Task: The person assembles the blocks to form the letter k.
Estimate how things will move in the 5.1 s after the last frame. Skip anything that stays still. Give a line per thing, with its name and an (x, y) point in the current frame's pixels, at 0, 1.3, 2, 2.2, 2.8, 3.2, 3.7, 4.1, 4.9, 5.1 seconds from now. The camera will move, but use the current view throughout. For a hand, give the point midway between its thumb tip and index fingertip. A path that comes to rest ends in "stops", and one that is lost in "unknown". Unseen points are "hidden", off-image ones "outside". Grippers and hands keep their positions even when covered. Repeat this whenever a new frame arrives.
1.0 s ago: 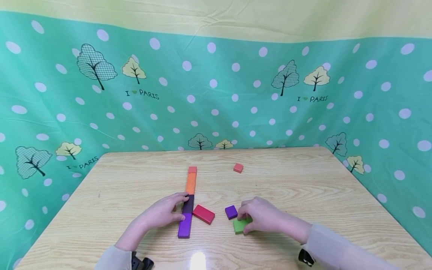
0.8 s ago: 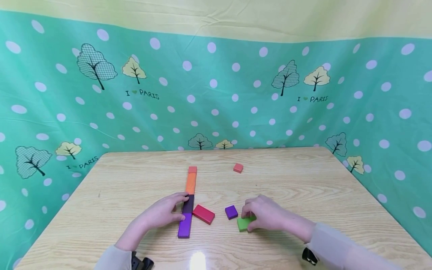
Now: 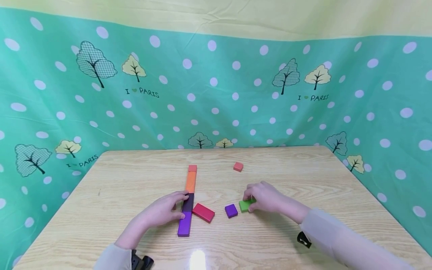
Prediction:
green rectangular block: (246, 205) (231, 197) (221, 197) (219, 197) (213, 197) (211, 197) (208, 197) (204, 197) stops
right hand: (244, 208) (229, 200) (219, 199) (217, 199) (210, 200) (208, 200) (204, 201) (201, 200) (198, 201) (198, 200)

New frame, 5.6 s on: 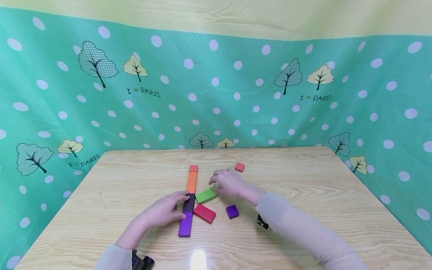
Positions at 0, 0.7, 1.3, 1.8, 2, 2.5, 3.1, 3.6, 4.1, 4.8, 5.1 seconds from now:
small salmon square block: (240, 167) (239, 168) (239, 168) (238, 169) (239, 169) (238, 172) (237, 175) (234, 179) (231, 182) (227, 187) (225, 188)
right hand: (208, 190) (229, 173) (236, 170) (236, 170) (237, 171) (235, 174) (235, 178) (231, 181) (228, 184) (224, 188) (222, 190)

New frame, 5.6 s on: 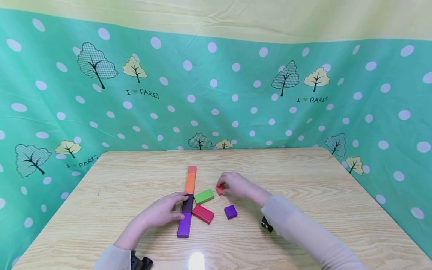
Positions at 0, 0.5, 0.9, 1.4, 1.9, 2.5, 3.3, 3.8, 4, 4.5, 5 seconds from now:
small purple square block: (230, 211) (230, 211) (230, 211) (230, 211) (230, 211) (230, 211) (230, 212) (229, 213) (227, 214) (225, 217) (222, 220)
right hand: (217, 192) (214, 193) (212, 193) (212, 193) (216, 194) (220, 199) (224, 212) (223, 215) (221, 216) (218, 219) (216, 221)

